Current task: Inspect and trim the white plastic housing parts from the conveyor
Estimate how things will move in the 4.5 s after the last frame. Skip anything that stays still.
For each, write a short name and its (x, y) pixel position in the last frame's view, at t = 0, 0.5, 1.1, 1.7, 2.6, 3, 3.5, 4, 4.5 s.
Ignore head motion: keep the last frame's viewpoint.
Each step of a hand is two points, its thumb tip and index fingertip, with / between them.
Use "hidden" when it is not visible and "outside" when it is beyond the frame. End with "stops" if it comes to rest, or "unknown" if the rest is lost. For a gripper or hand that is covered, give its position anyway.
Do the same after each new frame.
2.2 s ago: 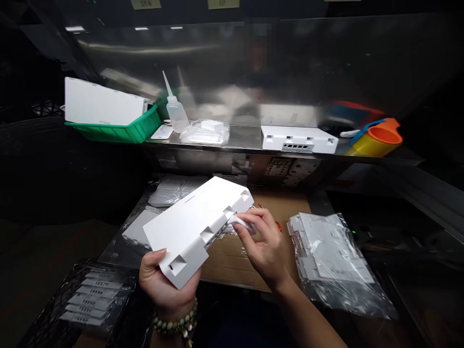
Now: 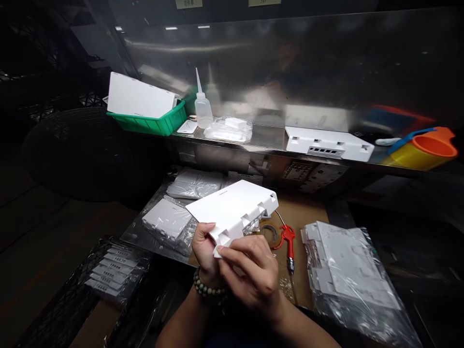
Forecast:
white plastic router housing: (232, 210) (236, 208) (240, 224) (247, 226) (262, 221) (240, 207) (235, 206) (236, 204) (225, 209)
small white wiping pad: (218, 251) (335, 222) (306, 216) (332, 224) (332, 238) (272, 231) (231, 244) (269, 232) (301, 222)
left hand: (215, 221)/(224, 202) (178, 208)/(200, 192) (179, 217)/(204, 204) (213, 222)/(217, 215) (210, 206)/(226, 199) (221, 199)/(233, 192) (219, 197)/(230, 189) (215, 196)/(232, 188) (187, 204)/(204, 188)
right hand: (226, 253)/(219, 248) (340, 219)/(335, 214) (306, 216)/(298, 213) (336, 222)/(332, 217) (338, 232)/(324, 228) (271, 232)/(269, 225) (236, 247)/(231, 242) (235, 249)/(231, 246) (295, 217)/(292, 213)

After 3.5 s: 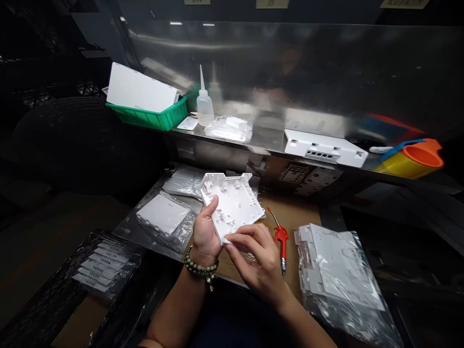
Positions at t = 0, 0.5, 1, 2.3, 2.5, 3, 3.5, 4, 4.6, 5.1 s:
white plastic router housing: (232, 205) (234, 202) (223, 207) (231, 234) (235, 236) (235, 225) (236, 227) (200, 240) (254, 262) (296, 260)
small white wiping pad: (228, 241) (262, 231) (292, 223) (284, 200) (252, 214) (255, 213) (243, 218) (263, 235) stops
left hand: (217, 195)/(228, 188) (213, 194)/(230, 187) (185, 200)/(202, 185) (209, 224)/(210, 201) (232, 228)/(224, 205) (239, 231)/(234, 211) (241, 230)/(240, 212) (163, 235)/(180, 216) (227, 232)/(227, 238) (239, 227)/(238, 223)
right hand: (232, 244)/(227, 239) (231, 247)/(226, 243) (291, 218)/(288, 214) (285, 201)/(283, 199) (254, 218)/(252, 212) (256, 218)/(254, 213) (249, 221)/(247, 218) (259, 232)/(260, 233) (281, 256)/(273, 255) (331, 283)/(321, 274)

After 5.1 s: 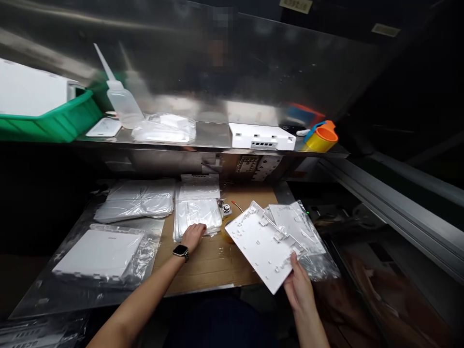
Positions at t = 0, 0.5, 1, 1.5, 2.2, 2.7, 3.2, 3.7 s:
white plastic router housing: (264, 244) (255, 238) (194, 253) (198, 240) (221, 231) (241, 234) (237, 248) (163, 263)
large clear plastic bag: (198, 211) (198, 212) (192, 201) (190, 197) (188, 214) (228, 233) (227, 261) (152, 287)
left hand: (208, 231)/(206, 228) (202, 218)/(201, 217) (205, 213)/(206, 213) (201, 211)/(202, 208) (214, 202)/(215, 197) (209, 233)/(221, 209) (273, 320)/(298, 301) (173, 271)/(179, 265)
right hand: (292, 252)/(284, 247) (286, 246)/(277, 240) (224, 225)/(217, 229) (223, 218)/(217, 222) (223, 251)/(226, 238) (258, 233)/(256, 227) (262, 228)/(263, 218) (190, 256)/(188, 249)

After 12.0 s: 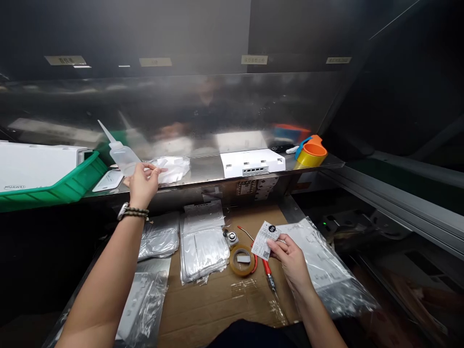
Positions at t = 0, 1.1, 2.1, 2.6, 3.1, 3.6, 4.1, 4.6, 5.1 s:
printed paper label card: (265, 241) (241, 251) (242, 243) (237, 254) (230, 262) (221, 276) (230, 286) (231, 319) (226, 304)
small clear self-seal bag: (165, 168) (227, 244) (226, 258) (236, 262) (230, 264) (224, 266) (232, 276) (233, 309) (228, 292)
left hand: (161, 170)/(158, 169) (218, 240)/(227, 243) (230, 253)/(221, 259) (234, 254)/(230, 260) (223, 242)/(233, 246) (212, 237)/(222, 247) (221, 255)/(228, 257) (229, 279)/(235, 276) (215, 276)/(219, 272)
right hand: (268, 240)/(269, 236) (244, 248)/(246, 251) (244, 239)/(247, 244) (240, 259)/(242, 260) (234, 248)/(234, 258) (238, 236)/(228, 233) (227, 263)/(230, 252) (229, 276)/(229, 279) (295, 271)/(295, 280)

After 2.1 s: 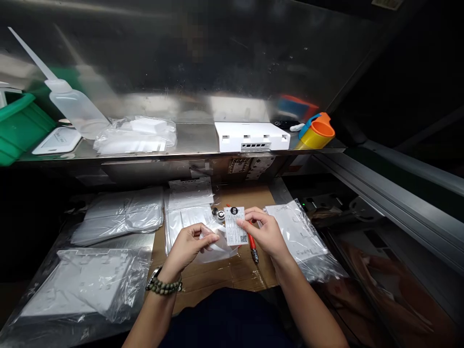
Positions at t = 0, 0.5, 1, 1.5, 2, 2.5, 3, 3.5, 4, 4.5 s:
printed paper label card: (236, 225) (229, 235) (221, 244) (211, 257) (220, 268) (220, 297) (214, 281) (215, 279) (270, 263) hidden
small clear self-seal bag: (216, 239) (227, 243) (221, 246) (214, 247) (222, 258) (221, 288) (216, 270) (216, 266) (268, 251) (298, 238)
thin adhesive backing strip: hidden hidden hidden hidden hidden hidden (282, 262) (291, 248) (299, 235) (320, 228)
left hand: (221, 235)/(211, 240) (226, 236)/(221, 241) (215, 223)/(224, 227) (202, 218)/(212, 228) (212, 237)/(219, 238) (219, 259)/(224, 255) (204, 256)/(208, 250) (209, 274)/(212, 243) (259, 259)/(246, 233) (303, 246)/(284, 222)
right hand: (238, 221)/(241, 226) (232, 240)/(234, 241) (228, 231)/(226, 240) (233, 219)/(221, 215) (219, 246)/(222, 234) (219, 257)/(219, 259) (287, 252)/(285, 261) (212, 273)/(206, 271) (292, 235)/(283, 241) (303, 246)/(297, 242)

